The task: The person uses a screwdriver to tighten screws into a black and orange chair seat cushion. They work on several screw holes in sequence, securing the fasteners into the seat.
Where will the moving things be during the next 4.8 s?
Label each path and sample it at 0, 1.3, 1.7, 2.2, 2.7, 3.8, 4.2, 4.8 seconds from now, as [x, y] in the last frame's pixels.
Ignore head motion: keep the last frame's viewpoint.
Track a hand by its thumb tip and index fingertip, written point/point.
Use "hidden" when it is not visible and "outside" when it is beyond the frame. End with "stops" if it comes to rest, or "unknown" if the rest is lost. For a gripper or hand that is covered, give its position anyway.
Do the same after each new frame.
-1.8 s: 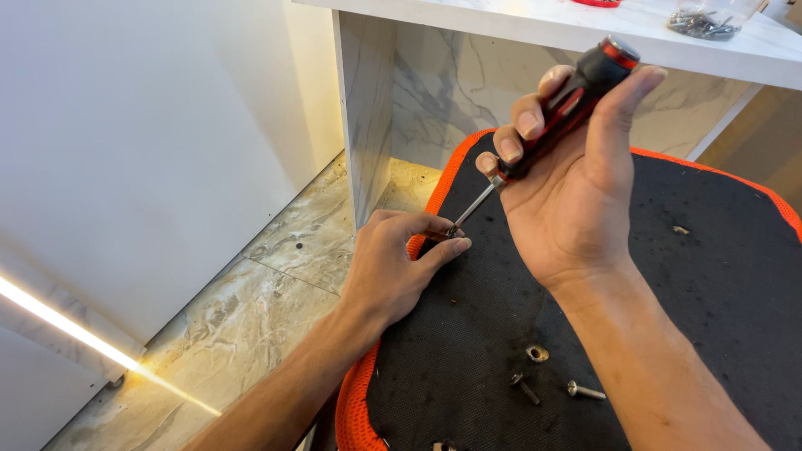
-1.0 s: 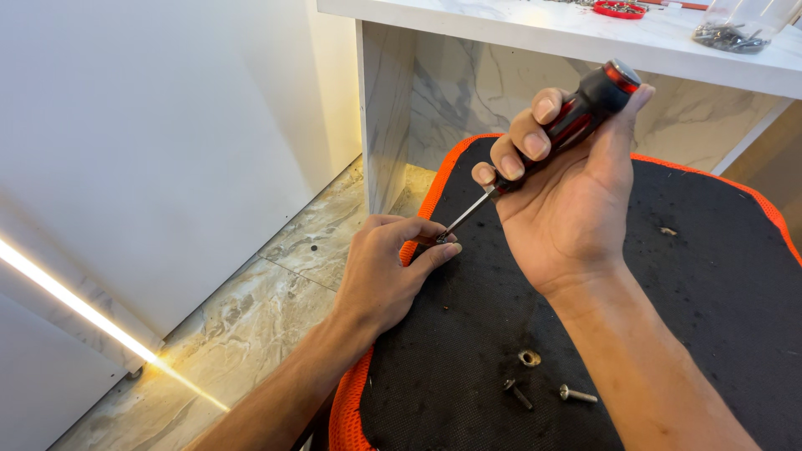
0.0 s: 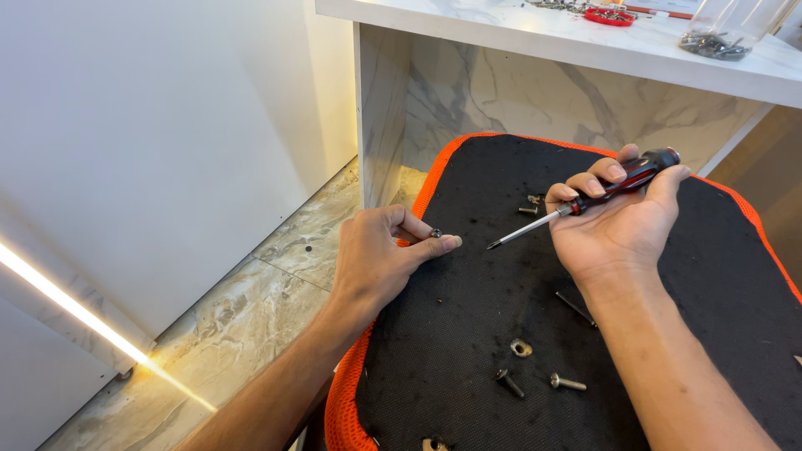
red and black screwdriver: [589, 200] [590, 241] stops
dark metal screw: [435, 234] [442, 252] [441, 247] [437, 241] stops
left hand: [447, 245]/[429, 244] [443, 238]/[461, 231] [445, 235]/[446, 226] [441, 227]/[461, 224] [454, 236]/[432, 227] [436, 227]/[450, 226] [450, 233]/[450, 229] [443, 232]/[446, 224]
right hand: [694, 169]/[629, 151] [650, 203]/[618, 206] [653, 202]/[621, 207] [690, 202]/[633, 200] [686, 201]/[631, 204] [693, 196]/[624, 202] stops

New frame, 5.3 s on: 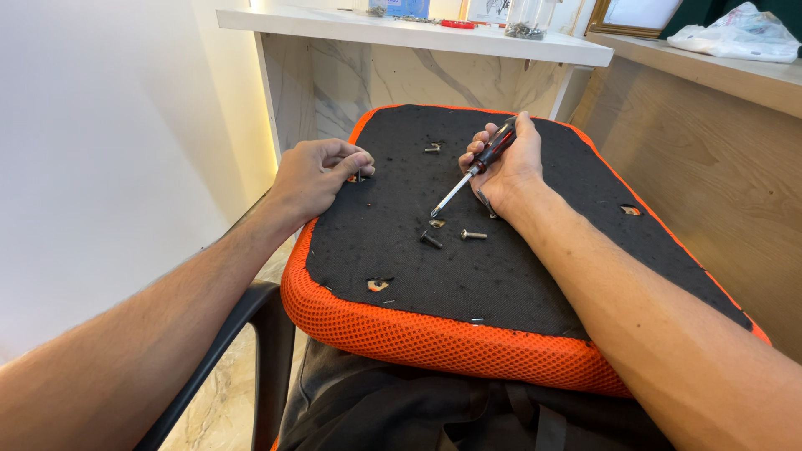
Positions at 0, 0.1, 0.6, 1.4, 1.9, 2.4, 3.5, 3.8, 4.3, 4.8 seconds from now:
red and black screwdriver: [477, 164] [478, 164] [478, 164] [478, 164] [478, 164] [478, 164] [480, 165] [480, 165] [480, 167] [504, 138]
dark metal screw: [360, 175] [364, 172] hidden hidden hidden hidden hidden hidden hidden [402, 180]
left hand: [366, 157]/[370, 161] [367, 161]/[358, 166] [372, 162]/[367, 163] [375, 155]/[375, 155] [370, 163]/[361, 161] [372, 162]/[363, 162] [370, 164]/[355, 165] [371, 164]/[378, 164] [374, 181]/[355, 182] [378, 178]/[400, 171]
right hand: [530, 115]/[492, 128] [530, 115]/[493, 127] [530, 114]/[493, 127] [530, 113]/[493, 126] [530, 112]/[494, 127] [530, 113]/[493, 127] [510, 121]/[495, 128] [510, 120]/[496, 128] [510, 122]/[496, 129] [555, 113]/[524, 113]

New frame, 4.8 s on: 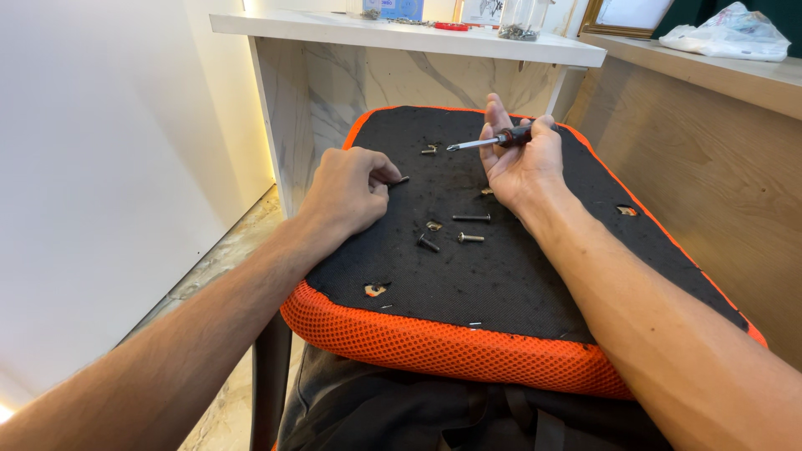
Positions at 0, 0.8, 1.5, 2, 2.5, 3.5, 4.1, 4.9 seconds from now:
red and black screwdriver: [499, 139] [474, 146] [475, 149] [468, 145] [466, 146] [471, 144] stops
dark metal screw: [399, 182] [417, 186] [405, 186] stops
left hand: [374, 180]/[396, 173] [412, 188]/[413, 178] [415, 199]/[400, 182] [411, 200]/[397, 179] [405, 192]/[394, 177] [399, 197]/[396, 178] [401, 194]/[399, 175] [397, 189]/[394, 179]
right hand: [549, 114]/[518, 115] [487, 119]/[491, 121] [493, 118]/[489, 126] [479, 118]/[477, 124] [479, 116]/[476, 122] [485, 114]/[483, 122] [479, 118]/[476, 128] [484, 119]/[482, 129]

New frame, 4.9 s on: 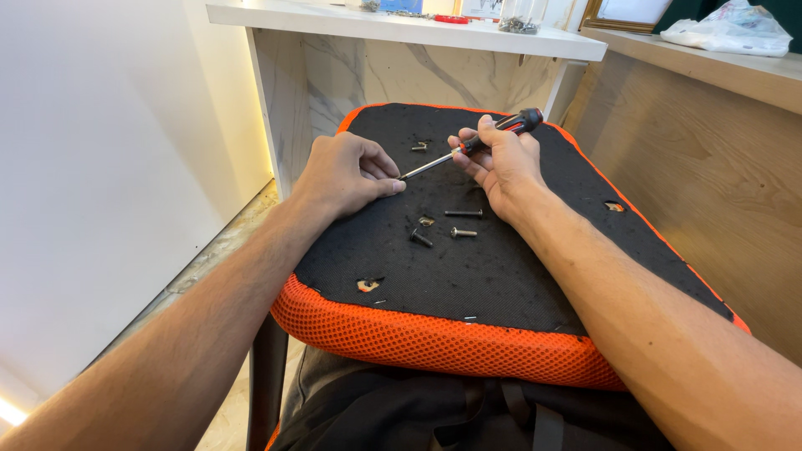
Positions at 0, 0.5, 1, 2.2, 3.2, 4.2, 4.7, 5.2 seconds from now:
red and black screwdriver: [472, 145] [476, 141] [473, 142] [470, 147] [470, 137] [469, 115] stops
left hand: [396, 186]/[392, 176] [396, 185]/[386, 171] [396, 184]/[383, 168] [404, 192]/[384, 170] [403, 191]/[387, 174] [407, 193]/[390, 173] stops
right hand: [485, 116]/[482, 126] [491, 114]/[489, 120] [488, 116]/[485, 124] [486, 117]/[481, 129] [486, 106]/[482, 116] [424, 147]/[419, 155] [429, 137]/[423, 149] [429, 140]/[423, 152]

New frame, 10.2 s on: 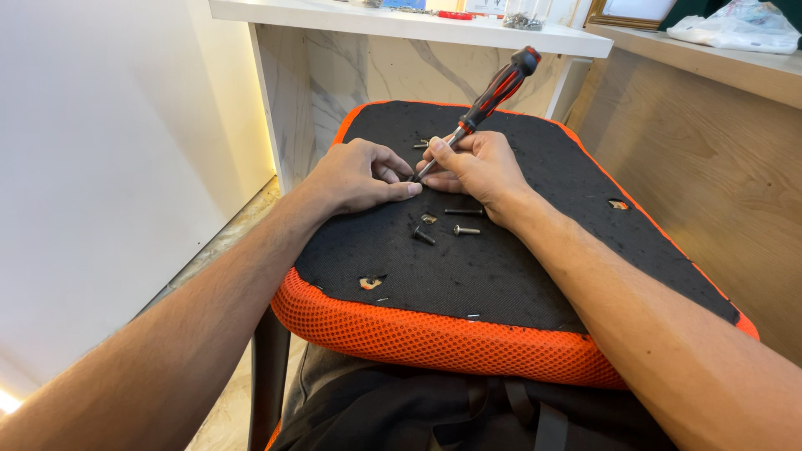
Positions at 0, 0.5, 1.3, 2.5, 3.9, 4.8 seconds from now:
red and black screwdriver: [476, 115] [476, 113] [475, 115] [479, 118] [474, 134] [475, 129]

